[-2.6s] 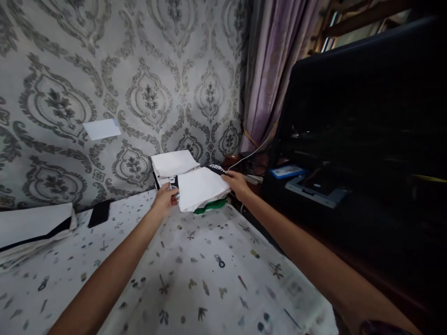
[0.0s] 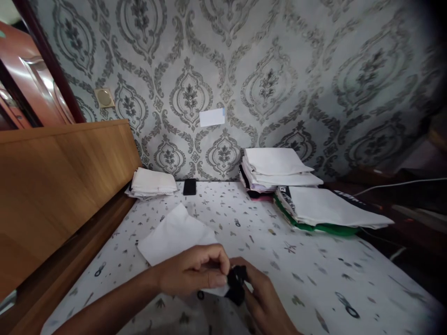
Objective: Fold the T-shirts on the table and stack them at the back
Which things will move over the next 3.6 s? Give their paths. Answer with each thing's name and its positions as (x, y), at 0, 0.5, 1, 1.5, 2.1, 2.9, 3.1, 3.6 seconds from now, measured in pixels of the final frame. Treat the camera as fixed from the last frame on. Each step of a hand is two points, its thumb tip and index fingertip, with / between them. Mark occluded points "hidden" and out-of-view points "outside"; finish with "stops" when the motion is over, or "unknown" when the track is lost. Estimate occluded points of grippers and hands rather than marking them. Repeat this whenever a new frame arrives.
white T-shirt with black sleeves and yellow bear print: (187, 242) (249, 255) (216, 290) (203, 302) (195, 298) (188, 270) (190, 265) (189, 262)
left hand: (232, 284)/(224, 272) (169, 255)/(173, 254) (153, 194)/(151, 192) (172, 248)/(172, 236) (132, 238)/(137, 228) (144, 198)/(146, 197) (150, 196)/(151, 196) (148, 201)/(147, 204)

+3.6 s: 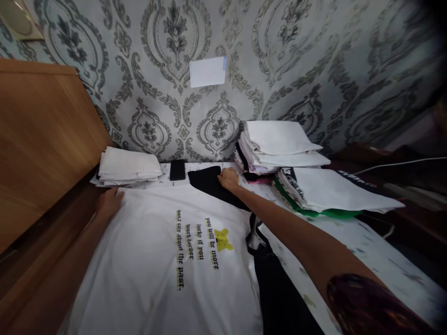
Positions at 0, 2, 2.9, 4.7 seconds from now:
white T-shirt with black sleeves and yellow bear print: (180, 261) (180, 276) (200, 304) (212, 288)
left hand: (122, 192)/(121, 195) (77, 303)/(81, 276) (294, 271)/(305, 266) (255, 202)/(253, 192)
right hand: (218, 176)/(220, 174) (321, 332)/outside outside outside

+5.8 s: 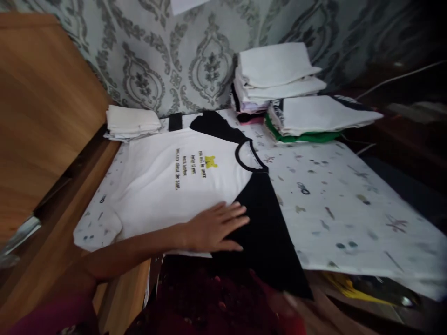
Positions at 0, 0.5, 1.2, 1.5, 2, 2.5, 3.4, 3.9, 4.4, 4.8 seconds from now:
left hand: (241, 248)/(251, 216) (164, 221)/(163, 201) (120, 159)/(125, 160) (131, 147)/(131, 147) (130, 142)/(130, 140) (148, 182)/(145, 172) (149, 172)/(148, 163) (147, 142)/(149, 138) (144, 140)/(147, 141) (135, 152)/(138, 154)

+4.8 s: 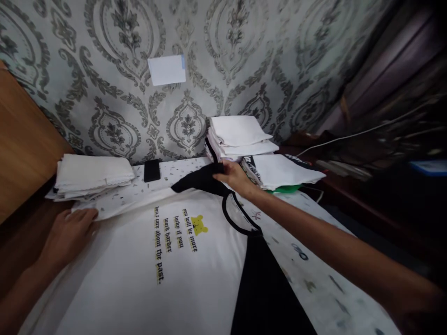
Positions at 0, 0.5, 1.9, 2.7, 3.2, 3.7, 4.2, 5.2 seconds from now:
white T-shirt with black sleeves and yellow bear print: (161, 259) (158, 271) (158, 267) (161, 284) (162, 297) (151, 276) (149, 283) (151, 282)
left hand: (91, 223)/(96, 223) (66, 249)/(82, 241) (92, 220)/(88, 226) (85, 240)/(87, 227) (160, 266)/(163, 240) (189, 252)/(199, 250) (200, 233)/(200, 224) (73, 248)/(68, 239)
right hand: (212, 177)/(214, 172) (238, 227)/(235, 227) unknown

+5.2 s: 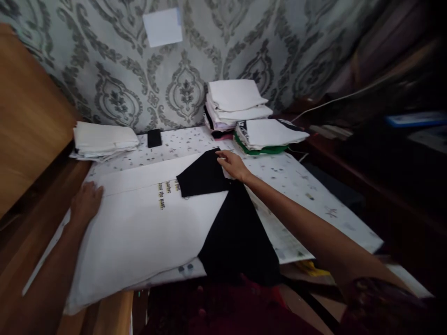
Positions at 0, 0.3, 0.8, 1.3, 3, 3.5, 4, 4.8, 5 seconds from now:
white T-shirt with black sleeves and yellow bear print: (159, 214) (160, 211) (160, 209) (159, 211) (167, 190) stops
left hand: (102, 188)/(97, 184) (119, 225)/(120, 213) unknown
right hand: (218, 159)/(214, 154) (264, 227)/(263, 223) (270, 270)/(266, 259) (277, 276)/(270, 284) (230, 179)/(236, 185) (233, 184)/(235, 184) stops

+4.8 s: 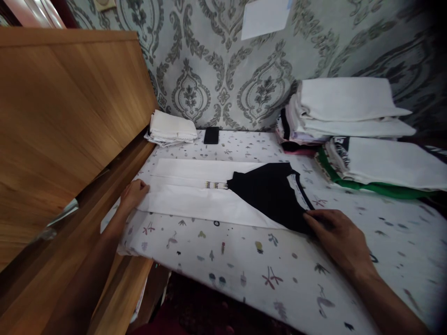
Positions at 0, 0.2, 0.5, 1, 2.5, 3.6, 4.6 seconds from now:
white T-shirt with black sleeves and yellow bear print: (212, 191) (212, 191) (212, 191) (212, 191) (224, 193) stops
right hand: (305, 216)/(307, 215) (305, 216)/(306, 215) (304, 216)/(306, 215) (304, 216)/(306, 216) (326, 232)/(324, 233) (332, 234)/(321, 227) (333, 229)/(324, 214)

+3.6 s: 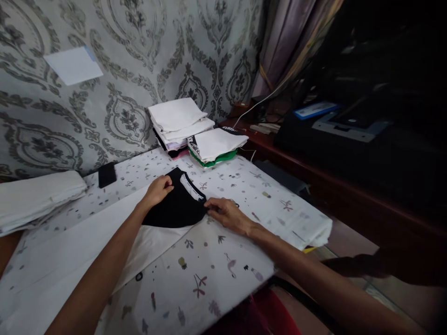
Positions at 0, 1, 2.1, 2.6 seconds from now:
left hand: (172, 187)/(170, 186) (156, 183)/(155, 186) (175, 198)/(177, 186) (168, 187)/(167, 186)
right hand: (210, 211)/(204, 210) (209, 207)/(201, 199) (212, 202)/(204, 195) (211, 209)/(211, 210)

